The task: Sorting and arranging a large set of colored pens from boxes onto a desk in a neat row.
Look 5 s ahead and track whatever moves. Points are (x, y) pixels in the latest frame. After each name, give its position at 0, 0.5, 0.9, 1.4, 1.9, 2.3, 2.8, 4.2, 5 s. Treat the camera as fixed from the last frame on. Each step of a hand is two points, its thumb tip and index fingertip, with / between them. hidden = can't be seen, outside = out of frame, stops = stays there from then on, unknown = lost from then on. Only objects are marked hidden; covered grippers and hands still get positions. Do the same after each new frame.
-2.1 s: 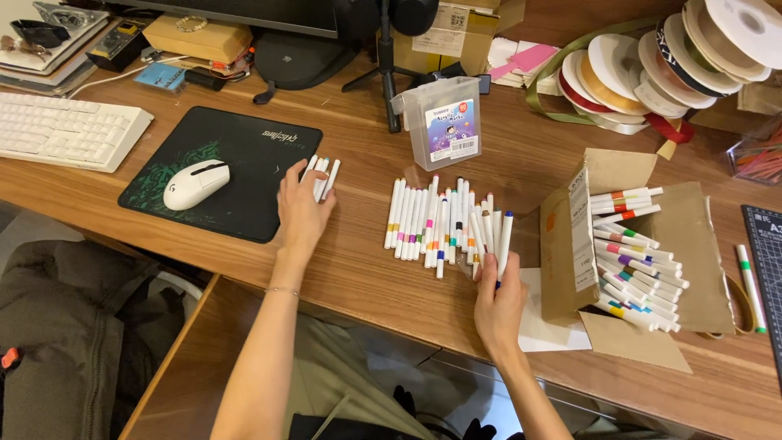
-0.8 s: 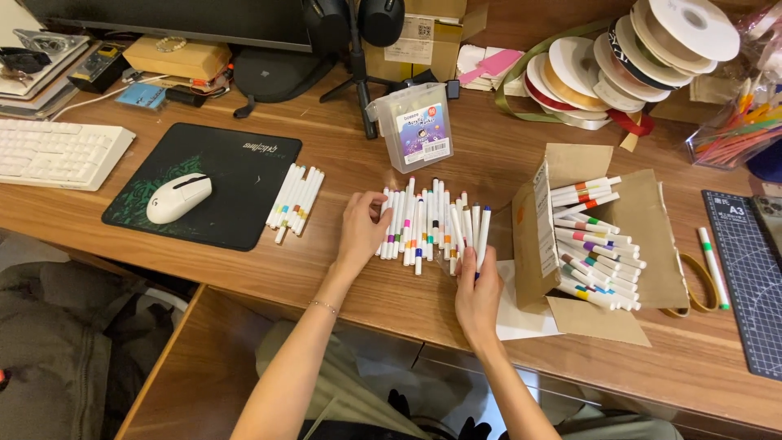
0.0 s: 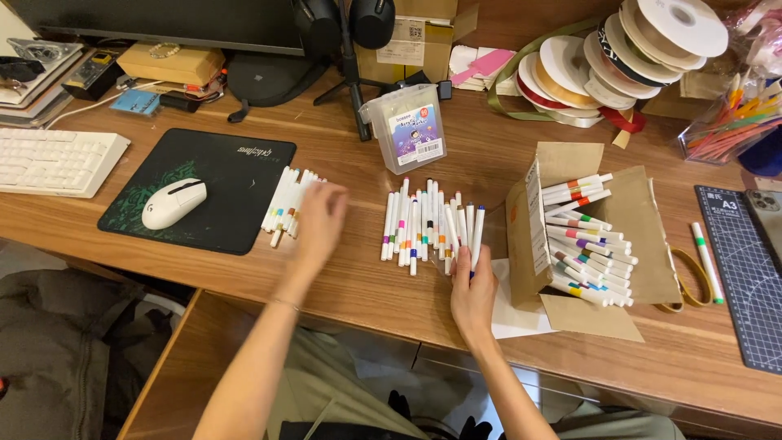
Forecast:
bunch of white markers, one navy-tipped: (467, 233) (467, 235) (467, 233) (468, 233) (468, 235) (468, 235) (467, 234) (491, 238) (491, 237)
white marker with ochre band: (336, 214) (305, 209) (305, 209) (305, 209) hidden hidden hidden hidden hidden
white marker with magenta band: (387, 225) (367, 208) (314, 212) (314, 212) hidden hidden hidden hidden hidden
white markers with green and pink bands: hidden (387, 220) (387, 220) (385, 209) (345, 213) (320, 222) (320, 222) hidden hidden
white markers with orange and blue bands: hidden hidden (407, 233) (407, 233) (407, 233) (398, 232) (374, 224) (329, 223) (329, 223)
left hand: (344, 198)/(346, 193) (371, 219)/(370, 208) (371, 211)/(368, 208) (401, 211)/(379, 195) (351, 222)/(344, 209) (405, 220)/(390, 206) (383, 224)/(374, 211) (384, 210)/(382, 205) (385, 228)/(393, 224)
right hand: (468, 249)/(458, 259) (467, 248)/(458, 259) (467, 248)/(458, 258) (467, 248)/(459, 259) (467, 248)/(458, 259) (468, 248)/(459, 257) (466, 248)/(458, 259) (487, 246)/(471, 259) (486, 248)/(471, 261)

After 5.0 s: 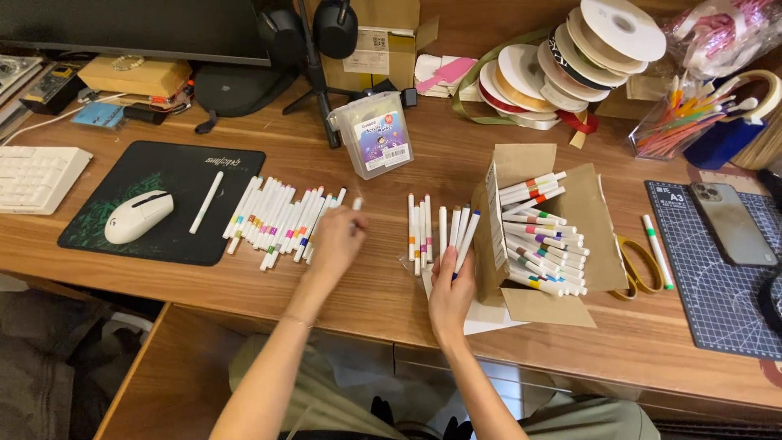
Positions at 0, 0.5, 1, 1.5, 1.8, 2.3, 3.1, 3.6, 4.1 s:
bunch of white markers, one navy-tipped: (459, 237) (467, 238) (463, 237) (463, 239) (463, 239) (434, 237) (429, 234) (405, 230) (406, 220)
white marker with pale yellow band: (356, 208) (216, 206) stops
white marker with orange band: (412, 226) (412, 223) (337, 225) (337, 225) hidden hidden hidden hidden hidden
white marker with pink band: hidden hidden (430, 229) (430, 229) (430, 229) (369, 207) (361, 217) (356, 222) (356, 222)
left hand: (358, 233)/(366, 229) (413, 217)/(411, 203) (405, 222)/(403, 213) (388, 217)/(388, 201) (409, 233)/(409, 212) (363, 227)/(369, 217) (369, 213)/(375, 205) (399, 217)/(395, 208) (407, 205)/(401, 204)
right hand: (455, 248)/(441, 262) (461, 244)/(446, 259) (458, 244)/(443, 259) (458, 245)/(443, 262) (460, 246)/(446, 262) (430, 242)/(424, 264) (426, 244)/(408, 246) (414, 241)/(396, 256) (407, 236)/(405, 238)

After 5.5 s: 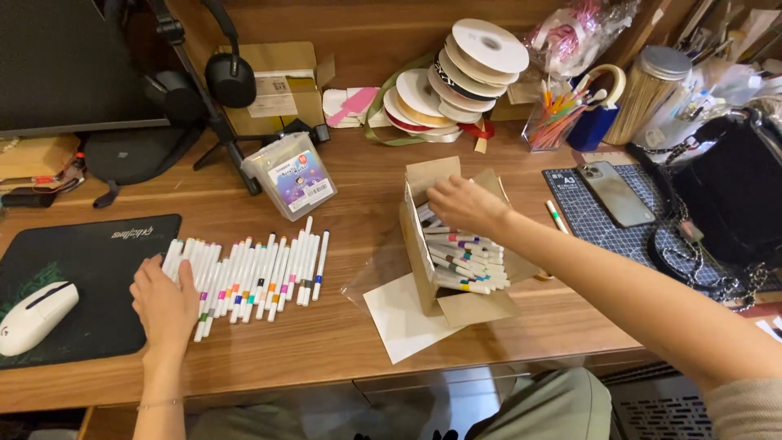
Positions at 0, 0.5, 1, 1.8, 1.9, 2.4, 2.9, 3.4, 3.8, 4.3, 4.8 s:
bunch of markers with yellow and red tips: (437, 210) (449, 202) (472, 219) (413, 315) (403, 312) (373, 298) (359, 293) (350, 259) (338, 259) hidden hidden
bunch of markers with purple, pink and brown tips: hidden hidden hidden hidden hidden hidden hidden hidden (444, 224) (487, 213) (390, 303)
white marker with pale green band: (170, 260) (160, 281) (160, 281) hidden hidden hidden hidden hidden hidden hidden hidden
white marker with pale yellow band: (178, 262) (169, 283) (169, 283) hidden hidden hidden hidden hidden hidden hidden hidden
left hand: (183, 264)/(157, 258) (224, 259)/(211, 237) (315, 278)/(330, 256) (401, 314)/(420, 311) (390, 312)/(409, 316) (363, 287)/(375, 297) (369, 273)/(377, 281) (345, 246)/(340, 246) (358, 253)/(333, 233) (369, 231)/(352, 212) (385, 260)/(392, 246)
right hand: (454, 208)/(438, 202) (462, 200)/(461, 197) (481, 205)/(482, 207) (411, 345)/(415, 366) (403, 342)/(400, 360) (371, 325)/(371, 341) (354, 307)/(357, 332) (446, 233)/(467, 225) (437, 250)/(455, 238) (474, 217)/(477, 235) (480, 348)/(430, 275)

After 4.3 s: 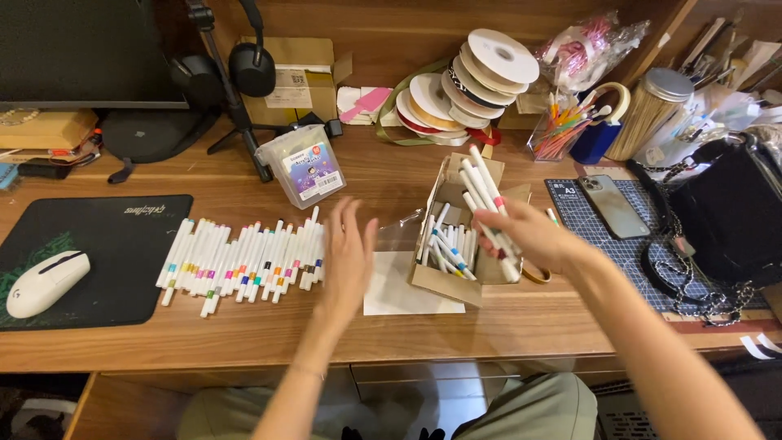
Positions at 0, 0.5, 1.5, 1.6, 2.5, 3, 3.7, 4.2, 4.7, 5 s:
bunch of markers with purple, pink and brown tips: (489, 210) (396, 291) outside outside outside outside outside outside (368, 364) (374, 223)
left hand: (376, 221)/(360, 202) (394, 240)/(401, 230) outside outside outside outside outside outside (379, 356)/(393, 332) (375, 237)/(362, 227)
right hand: (476, 213)/(478, 231) (476, 325)/(432, 262) (440, 403)/(409, 371) (433, 399)/(411, 376) (407, 418)/(388, 401) outside/(397, 435) outside outside (344, 336)/(356, 277) (448, 231)/(460, 231)

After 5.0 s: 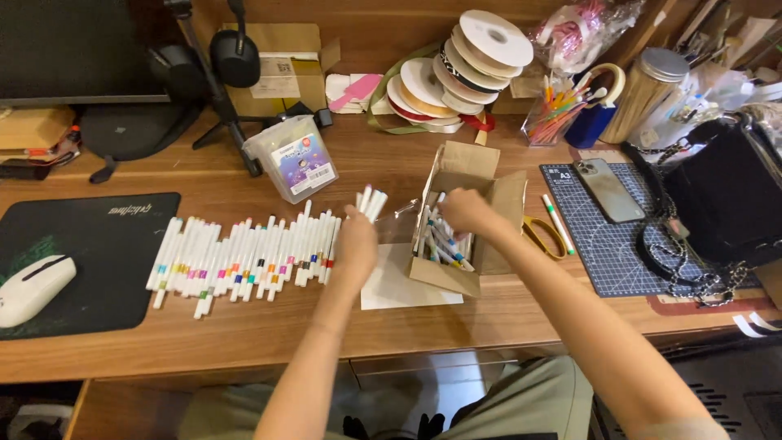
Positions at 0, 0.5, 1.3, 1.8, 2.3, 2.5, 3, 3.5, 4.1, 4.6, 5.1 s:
bunch of markers with purple, pink and brown tips: (367, 214) (372, 234) (380, 243) stops
bunch of markers with teal and yellow tips: hidden (441, 245) (484, 327) outside outside outside outside outside outside outside (357, 236)
left hand: (368, 228)/(355, 219) (364, 238)/(353, 223) (417, 282)/(445, 244) outside outside outside outside outside outside (417, 436)/(382, 383) (363, 216)/(351, 223)
right hand: (443, 220)/(454, 219) (412, 238)/(437, 232) (464, 295)/(452, 297) outside outside outside outside/(390, 439) outside outside outside (345, 241)/(339, 246)

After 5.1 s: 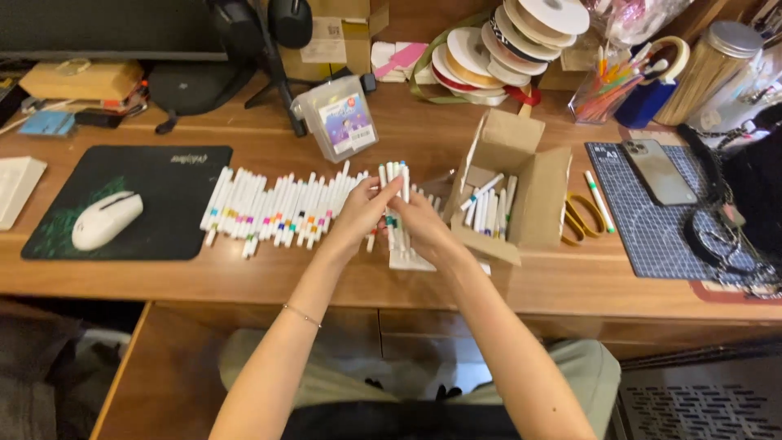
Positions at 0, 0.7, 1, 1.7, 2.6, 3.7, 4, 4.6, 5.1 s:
bunch of markers with teal and yellow tips: (393, 196) (360, 198) (334, 175) (334, 192) (347, 194) stops
all-white marker: hidden (376, 206) (393, 193) (384, 193) (379, 213) (447, 262) (442, 260) (416, 244) (421, 215)
left hand: (401, 176)/(388, 186) (365, 166)/(368, 180) (348, 137)/(355, 153) (343, 190)/(329, 181) (364, 198)/(373, 201) (400, 217)/(397, 203) (406, 225)/(403, 211) (410, 231)/(407, 214) (428, 206)/(418, 179)
right hand: (382, 200)/(375, 205) (364, 182)/(362, 188) (383, 170)/(351, 179) (372, 168)/(364, 183) (395, 230)/(386, 251) (447, 271)/(436, 247) (441, 271)/(438, 241) (432, 259)/(418, 246) (471, 195)/(465, 194)

